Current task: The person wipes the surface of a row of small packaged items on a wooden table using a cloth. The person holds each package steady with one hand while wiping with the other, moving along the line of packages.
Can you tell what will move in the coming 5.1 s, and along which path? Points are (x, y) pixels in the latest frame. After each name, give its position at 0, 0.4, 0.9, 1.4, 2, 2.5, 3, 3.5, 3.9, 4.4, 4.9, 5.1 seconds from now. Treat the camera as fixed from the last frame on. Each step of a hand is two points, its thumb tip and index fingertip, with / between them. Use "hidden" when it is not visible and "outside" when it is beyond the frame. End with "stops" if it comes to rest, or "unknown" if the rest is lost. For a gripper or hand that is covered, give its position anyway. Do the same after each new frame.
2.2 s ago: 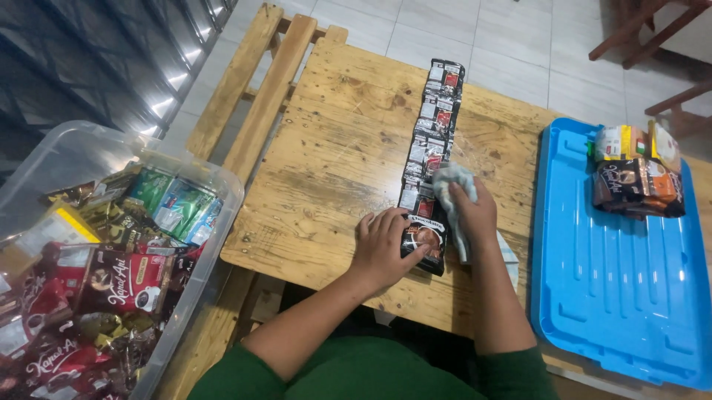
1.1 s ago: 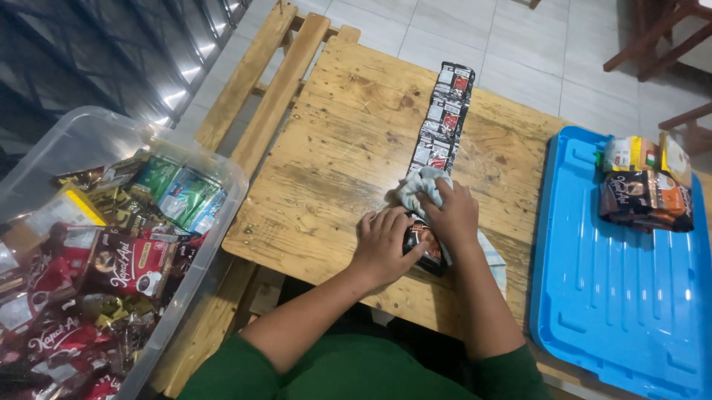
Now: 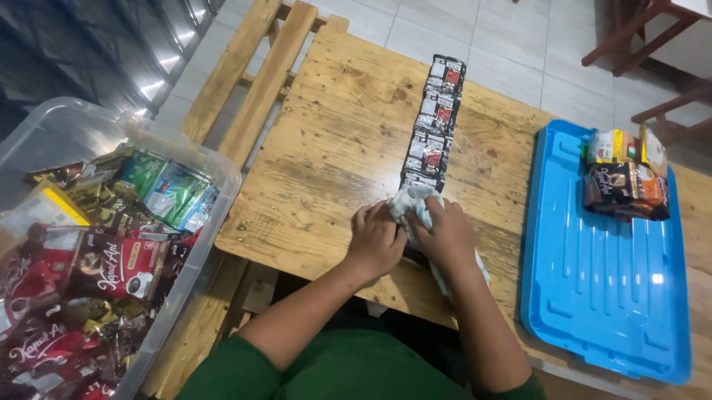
pale checkered cloth: (421, 212) (429, 195) (448, 215) (446, 224) (446, 218) (454, 224) (423, 207) (419, 218) (420, 198) (418, 210) (418, 207) (416, 204)
left hand: (403, 228)/(402, 216) (421, 243)/(406, 219) (423, 247)/(407, 222) (423, 247)/(404, 222) (430, 255)/(405, 224) (410, 243)/(407, 223) (410, 240)/(402, 216) stops
right hand: (406, 217)/(424, 212) (420, 192)/(436, 193) (433, 214)/(445, 214) (430, 224)/(440, 221) (430, 211)/(441, 215) (442, 218)/(450, 218) (411, 209)/(422, 207) (407, 225)/(423, 224) (413, 198)/(426, 197) (407, 215)/(422, 214) (406, 212)/(423, 211) (408, 204)/(419, 203)

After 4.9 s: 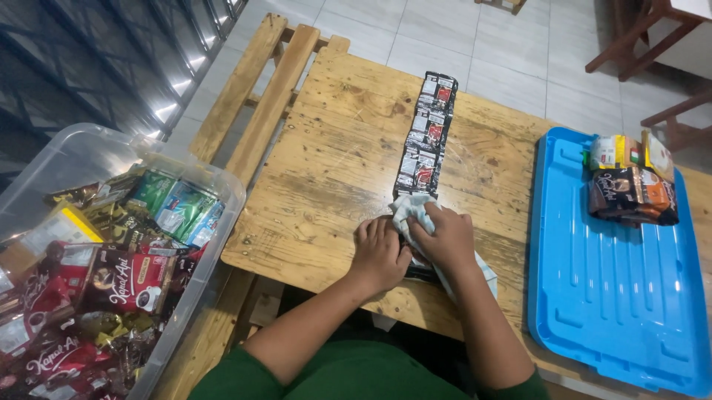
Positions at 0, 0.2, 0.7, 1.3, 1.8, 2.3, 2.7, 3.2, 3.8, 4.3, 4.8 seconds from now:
strip of black Chocolatos sachets: (419, 173) (420, 173) (418, 173) (417, 173) (417, 171) (417, 170) (419, 159) (419, 165) (417, 171) stops
pale checkered cloth: (418, 218) (416, 215) (414, 225) (409, 211) (403, 205) (404, 201) (408, 184) (415, 190) (425, 202) (429, 207) (437, 198)
right hand: (407, 223)/(424, 221) (408, 215)/(420, 213) (404, 230)/(421, 231) (404, 216)/(418, 213) (399, 210)/(408, 199) (398, 207)/(411, 202) (406, 187)/(418, 180) (411, 193)/(423, 193) (419, 202)/(430, 200) (422, 207)/(432, 207) (427, 198)/(441, 198)

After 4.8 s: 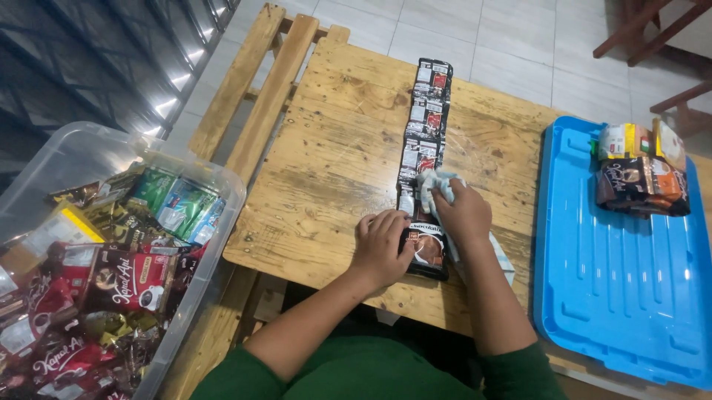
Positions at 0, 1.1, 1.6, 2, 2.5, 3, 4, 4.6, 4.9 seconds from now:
pale checkered cloth: (441, 194) (499, 225) stops
left hand: (410, 244)/(408, 228) (407, 242)/(413, 226) (427, 273)/(412, 218) (424, 264)/(409, 224) (425, 257)/(412, 218) (421, 252)/(405, 212) (409, 231)/(401, 207) (410, 227)/(397, 199) (410, 228)/(412, 199)
right hand: (431, 193)/(445, 192) (440, 249)/(427, 226) (439, 241)/(431, 226) (451, 249)/(438, 233) (455, 256)/(443, 211) (426, 240)/(444, 204) (429, 181)/(441, 171) stops

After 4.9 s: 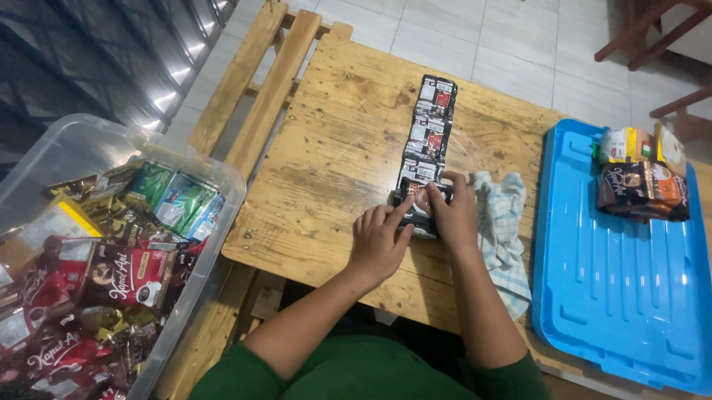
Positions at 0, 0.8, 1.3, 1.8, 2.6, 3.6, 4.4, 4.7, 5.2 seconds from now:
strip of black Chocolatos sachets: (425, 159) (426, 158) (426, 158) (429, 164) (428, 171) stops
pale checkered cloth: (501, 228) (501, 228) (501, 228) (500, 215) (427, 198) (408, 190) (399, 190) (405, 175) (399, 179)
left hand: (410, 228)/(412, 199) (424, 225)/(424, 191) (412, 238)/(423, 191) (409, 242)/(424, 197) (421, 263)/(422, 218) (426, 260)/(410, 220) stops
right hand: (429, 184)/(441, 173) (425, 186)/(418, 183) (452, 191)/(450, 179) (467, 211)/(507, 176) (425, 190)/(430, 183) (411, 190)/(418, 183) (406, 191)/(402, 180) (414, 181)/(417, 169) (409, 180)/(414, 173)

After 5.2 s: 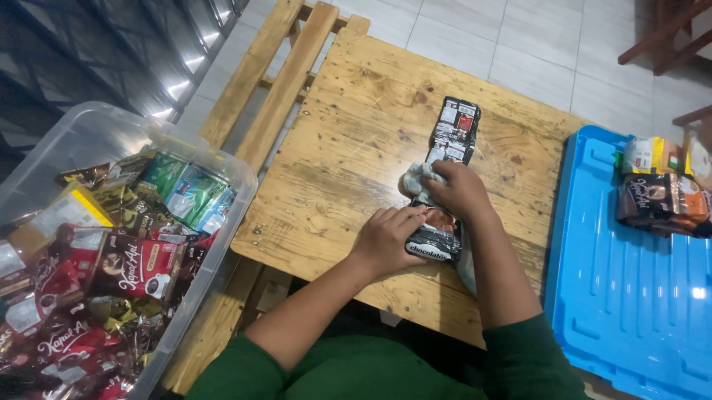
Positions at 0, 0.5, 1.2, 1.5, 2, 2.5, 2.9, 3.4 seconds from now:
pale checkered cloth: (422, 184) (424, 187) (428, 180) (440, 190) (442, 187) (432, 198) (430, 185) (433, 178)
left hand: (436, 263)/(426, 220) (435, 263)/(424, 222) (421, 265)/(435, 213) (428, 266)/(436, 212) (422, 263)/(435, 216) (426, 261)/(429, 220) (422, 261)/(433, 217) (419, 262)/(434, 215)
right hand: (425, 182)/(430, 175) (424, 188)/(428, 182) (427, 184)/(436, 177) (435, 192)/(438, 179) (440, 188)/(445, 175) (430, 197)/(433, 192) (431, 186)/(438, 181) (435, 173)/(449, 181)

